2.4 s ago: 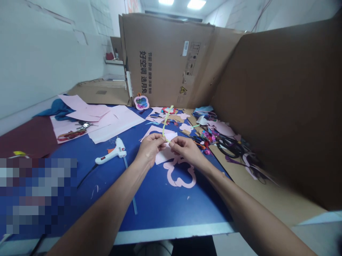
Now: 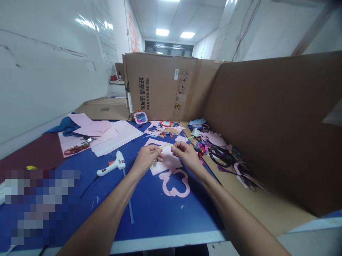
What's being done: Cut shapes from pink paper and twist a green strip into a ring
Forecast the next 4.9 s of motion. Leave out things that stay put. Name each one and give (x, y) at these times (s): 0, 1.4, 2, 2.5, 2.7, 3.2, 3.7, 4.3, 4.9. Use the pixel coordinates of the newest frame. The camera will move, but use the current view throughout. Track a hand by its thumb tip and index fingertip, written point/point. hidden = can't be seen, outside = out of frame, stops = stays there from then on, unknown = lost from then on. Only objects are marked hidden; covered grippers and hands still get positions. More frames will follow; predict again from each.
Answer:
light green strip: (169, 145) (167, 151) (167, 154) (168, 156) (168, 153) (168, 150) (166, 153) (167, 151) (169, 149)
left hand: (161, 150)/(162, 152) (166, 150)/(165, 154) (166, 155)/(165, 157) (167, 155)/(166, 158) (166, 154)/(166, 157) (163, 152)/(163, 154) (165, 151)/(164, 155) (164, 151)/(163, 154) (164, 149)/(164, 152)
right hand: (171, 147)/(173, 150) (169, 150)/(171, 154) (167, 152)/(169, 155) (169, 154)/(170, 156) (169, 151)/(171, 154) (170, 149)/(172, 153) (167, 153)/(171, 156) (168, 152)/(171, 155) (171, 149)/(172, 153)

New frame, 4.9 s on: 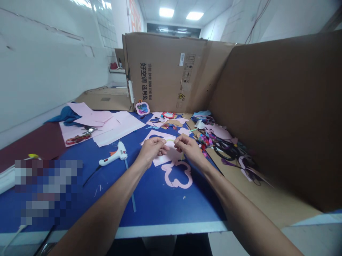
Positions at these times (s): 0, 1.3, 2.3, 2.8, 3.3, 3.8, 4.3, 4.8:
light green strip: (172, 141) (174, 140) (175, 141) (174, 144) (172, 149) (171, 148) (171, 148) (172, 144)
left hand: (167, 140)/(166, 144) (163, 139)/(165, 142) (167, 147)/(166, 149) (168, 146)/(168, 148) (169, 151)/(169, 152) (167, 149)/(168, 150) (168, 147)/(168, 149) (168, 146)/(168, 148)
right hand: (174, 140)/(176, 145) (176, 139)/(179, 144) (178, 139)/(181, 143) (177, 144)/(180, 146) (173, 148)/(176, 150) (172, 147)/(175, 149) (173, 147)/(175, 149) (174, 145)/(176, 147)

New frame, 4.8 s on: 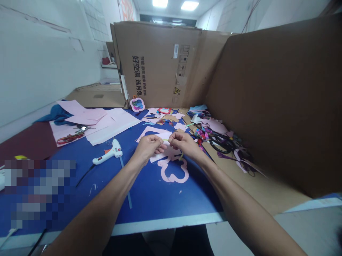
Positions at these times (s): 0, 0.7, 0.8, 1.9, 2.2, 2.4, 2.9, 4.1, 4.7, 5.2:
light green strip: (167, 140) (165, 141) (165, 141) (167, 141) (167, 140) (167, 139) (167, 137) (157, 137) (148, 140) (150, 144)
left hand: (163, 142)/(163, 144) (162, 142)/(163, 143) (163, 142)/(164, 144) (165, 142)/(165, 145) (165, 143)/(165, 146) (165, 143)/(164, 144) (164, 141)/(163, 141) (155, 134)/(156, 135) (153, 138)/(154, 141) (153, 140)/(155, 142)
right hand: (169, 141)/(171, 143) (167, 142)/(169, 145) (166, 141)/(168, 144) (167, 139)/(172, 143) (168, 138)/(171, 142) (168, 136)/(171, 140) (168, 136)/(171, 140) (157, 136)/(158, 140) (161, 136)/(159, 131) (160, 142)/(159, 145)

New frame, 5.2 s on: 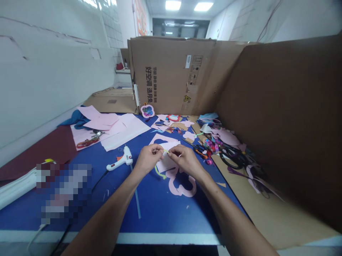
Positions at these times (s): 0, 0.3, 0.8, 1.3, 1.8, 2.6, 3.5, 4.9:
light green strip: (160, 154) (161, 153) (163, 149) (161, 147) (164, 151) (167, 153) (169, 152) (168, 149)
right hand: (170, 153)/(169, 156) (169, 153)/(170, 157) (172, 150)/(172, 154) (173, 149)/(174, 153) (171, 151)/(170, 153) (171, 151)/(172, 154) (170, 151)/(170, 155) (172, 148)/(174, 152)

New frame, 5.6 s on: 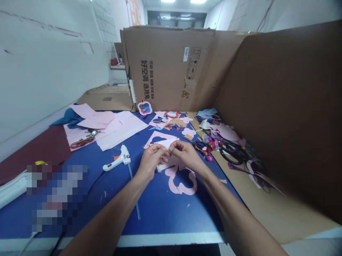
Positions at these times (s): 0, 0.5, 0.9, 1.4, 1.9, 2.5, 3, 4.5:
light green strip: (167, 151) (165, 158) (162, 148) (165, 151) (165, 153) (164, 153) (164, 155) (161, 153)

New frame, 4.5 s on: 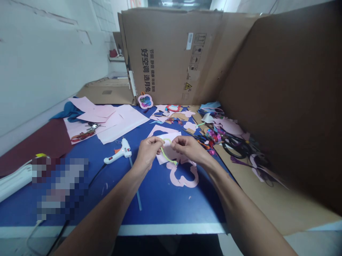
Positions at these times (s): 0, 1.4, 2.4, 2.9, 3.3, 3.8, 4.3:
light green strip: (162, 146) (170, 148) (172, 145) (171, 144) (167, 141) stops
left hand: (164, 142)/(164, 144) (171, 145)/(170, 147) (171, 149)/(171, 149) (172, 149)/(170, 149) (170, 146)/(168, 146) (171, 146)/(167, 146) (168, 143)/(167, 144)
right hand: (170, 144)/(174, 148) (172, 140)/(174, 144) (172, 142)/(174, 145) (171, 142)/(174, 146) (174, 136)/(176, 140) (175, 137)/(179, 141) (173, 139)/(176, 143)

